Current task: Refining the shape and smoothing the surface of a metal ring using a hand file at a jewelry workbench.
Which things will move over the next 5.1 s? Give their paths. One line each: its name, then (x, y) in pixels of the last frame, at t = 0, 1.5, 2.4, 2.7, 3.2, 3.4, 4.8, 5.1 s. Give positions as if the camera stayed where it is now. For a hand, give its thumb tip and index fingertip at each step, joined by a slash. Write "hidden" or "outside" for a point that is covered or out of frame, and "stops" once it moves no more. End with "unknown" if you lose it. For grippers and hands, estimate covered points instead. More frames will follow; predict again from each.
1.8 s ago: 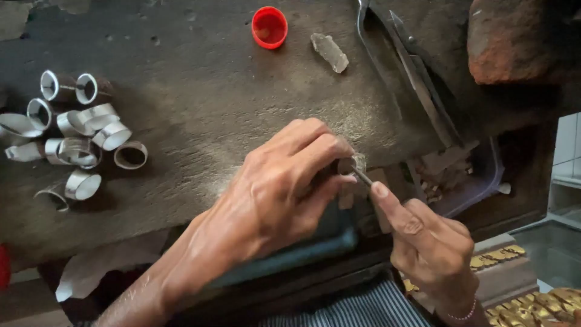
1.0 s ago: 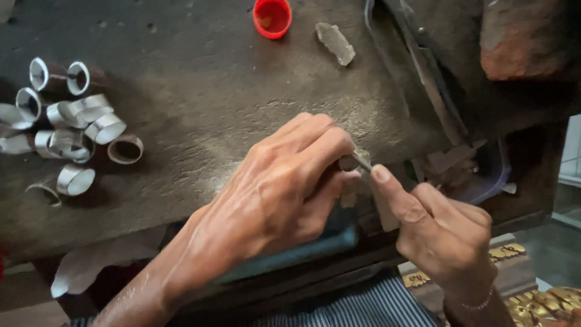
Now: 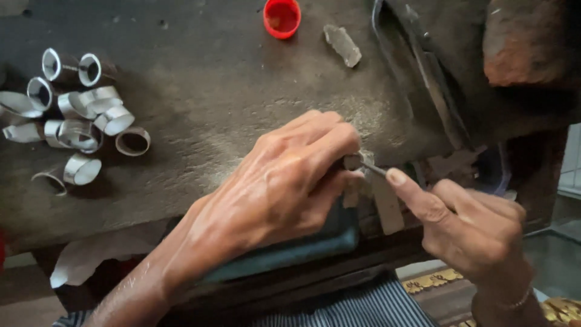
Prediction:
small metal hand file: (376, 170) (367, 160) (368, 164) (367, 167) (368, 176) stops
left hand: (353, 176)/(339, 168) (369, 169)/(333, 166) (368, 180)/(353, 164) (364, 173)/(358, 159) (370, 170)/(358, 160) (370, 169)/(357, 161) (366, 168)/(345, 171) (366, 167)/(346, 170)
right hand: (418, 181)/(395, 174) (422, 182)/(389, 164) (405, 196)/(389, 171) (416, 198)/(387, 177) (407, 205)/(391, 180) (398, 202)/(385, 179) (388, 198)/(385, 182) (385, 199)/(384, 181)

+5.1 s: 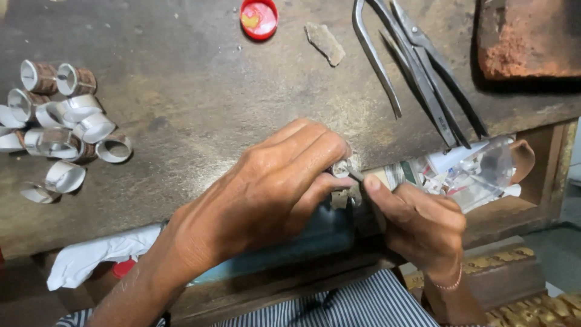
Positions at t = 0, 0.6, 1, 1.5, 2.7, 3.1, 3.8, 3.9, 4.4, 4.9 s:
small metal hand file: (357, 174) (352, 171) (356, 173) (367, 169) (366, 151) (358, 179) (354, 181) stops
left hand: (345, 172)/(326, 175) (344, 173)/(329, 175) (348, 176)/(327, 176) (349, 182)/(335, 173) (343, 180)/(358, 159) (347, 181)/(355, 159) (345, 180)/(349, 169) (345, 177)/(349, 166) (346, 179)/(348, 172) (344, 176)/(343, 171)
right hand: (376, 199)/(374, 182) (381, 194)/(368, 179) (385, 194)/(371, 179) (375, 201)/(387, 179) (382, 183)/(383, 160) (392, 206)/(376, 190) (387, 201)/(370, 186) (390, 202)/(373, 183) (390, 193)/(374, 185) (393, 195)/(371, 186)

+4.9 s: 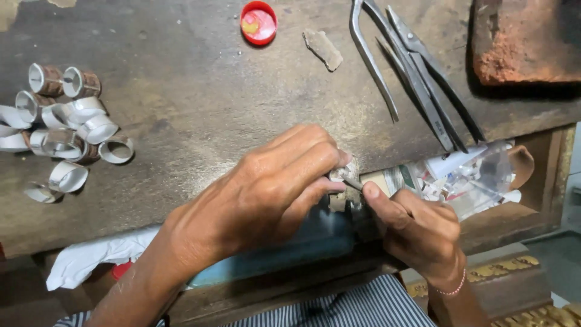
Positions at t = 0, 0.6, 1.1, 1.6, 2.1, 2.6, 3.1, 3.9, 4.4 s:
silver metal ring: (337, 174) (344, 176) (348, 173) (346, 174) (296, 190) (296, 195) (295, 197) (282, 203) (290, 201)
small metal hand file: (354, 183) (354, 177) (384, 149) (383, 148) (388, 144) stops
left hand: (343, 177)/(342, 172) (350, 177)/(346, 172) (355, 187)/(348, 165) (352, 186)/(349, 162) (290, 216)/(293, 170) (297, 226)/(302, 177) (298, 222)/(304, 181) (299, 225)/(283, 216) (302, 224)/(273, 203)
right hand: (394, 199)/(371, 189) (393, 202)/(371, 183) (410, 174)/(407, 160) (398, 176)/(403, 159) (391, 179)/(407, 162) (401, 180)/(405, 160) stops

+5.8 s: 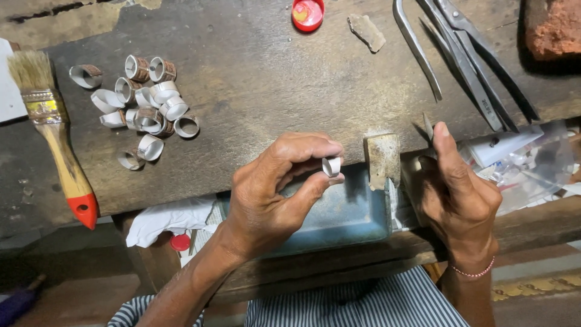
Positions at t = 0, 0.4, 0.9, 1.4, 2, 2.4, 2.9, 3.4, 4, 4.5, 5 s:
silver metal ring: (331, 166) (331, 167) (328, 162) (330, 158) (328, 169) (329, 169) (315, 169) (285, 179) (285, 170) (292, 169) (296, 169)
small metal hand file: (428, 126) (429, 127) (430, 127) (429, 124) (429, 125) (430, 124) (429, 125) (338, 183) (318, 178) (322, 177) (316, 171)
left hand: (327, 171)/(332, 150) (341, 175)/(337, 156) (338, 176)/(336, 148) (330, 175)/(332, 142) (319, 171)/(338, 154) (333, 200)/(340, 156) (324, 190)/(322, 156) (288, 187)/(286, 172) (291, 174)/(279, 168) (299, 173)/(285, 167) (305, 175)/(289, 157)
right hand: (440, 162)/(446, 137) (433, 160)/(446, 138) (441, 163)/(445, 137) (430, 160)/(445, 136) (430, 162)/(447, 137) (429, 163)/(446, 138) (437, 163)/(445, 139) (363, 220)/(358, 193) (359, 206)/(332, 185) (366, 214)/(335, 186) (354, 206)/(332, 178)

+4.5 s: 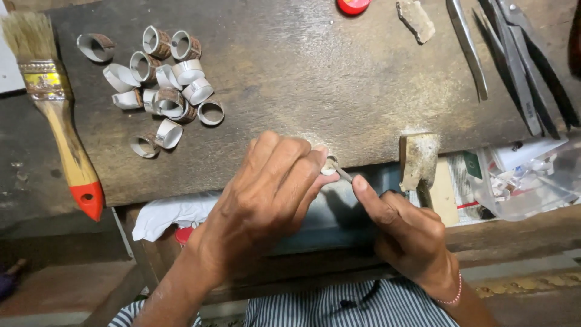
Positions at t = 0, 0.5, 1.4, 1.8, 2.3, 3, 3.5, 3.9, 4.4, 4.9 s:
left hand: (336, 171)/(320, 163) (340, 173)/(323, 152) (338, 172)/(323, 152) (338, 172)/(323, 151) (339, 171)/(324, 153) (334, 173)/(323, 159) (336, 174)/(321, 158) (332, 171)/(325, 156) (328, 172)/(323, 161) (325, 169)/(319, 167)
right hand: (389, 214)/(360, 184) (379, 206)/(358, 176) (396, 209)/(366, 184) (383, 189)/(360, 171) (387, 193)/(362, 173) (394, 199)/(367, 179) (390, 197)/(368, 180) (380, 196)/(361, 174) (402, 209)/(364, 182) (404, 213)/(362, 186)

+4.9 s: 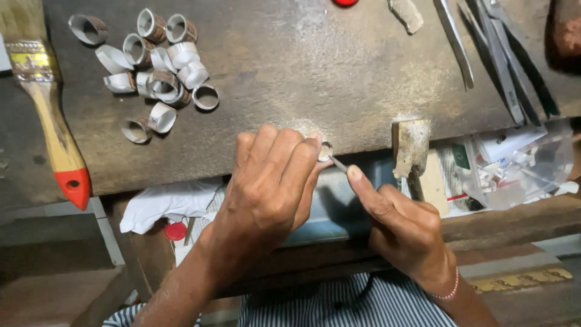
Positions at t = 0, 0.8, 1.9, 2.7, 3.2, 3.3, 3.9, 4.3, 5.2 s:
small metal hand file: (340, 164) (339, 156) (342, 165) (341, 166) (342, 166) (336, 153) (344, 167) (342, 158) (351, 156)
left hand: (321, 153)/(315, 152) (329, 153)/(317, 146) (337, 157)/(321, 148) (335, 158)/(322, 152) (331, 154)/(321, 149) (332, 158)/(322, 150) (327, 155)/(321, 152) (324, 153)/(320, 152) (334, 158)/(318, 153)
right hand: (396, 202)/(356, 174) (389, 195)/(354, 167) (382, 205)/(360, 178) (378, 204)/(358, 176) (391, 204)/(359, 175) (382, 187)/(353, 162) (394, 202)/(358, 171) (393, 193)/(358, 167) (376, 198)/(374, 169)

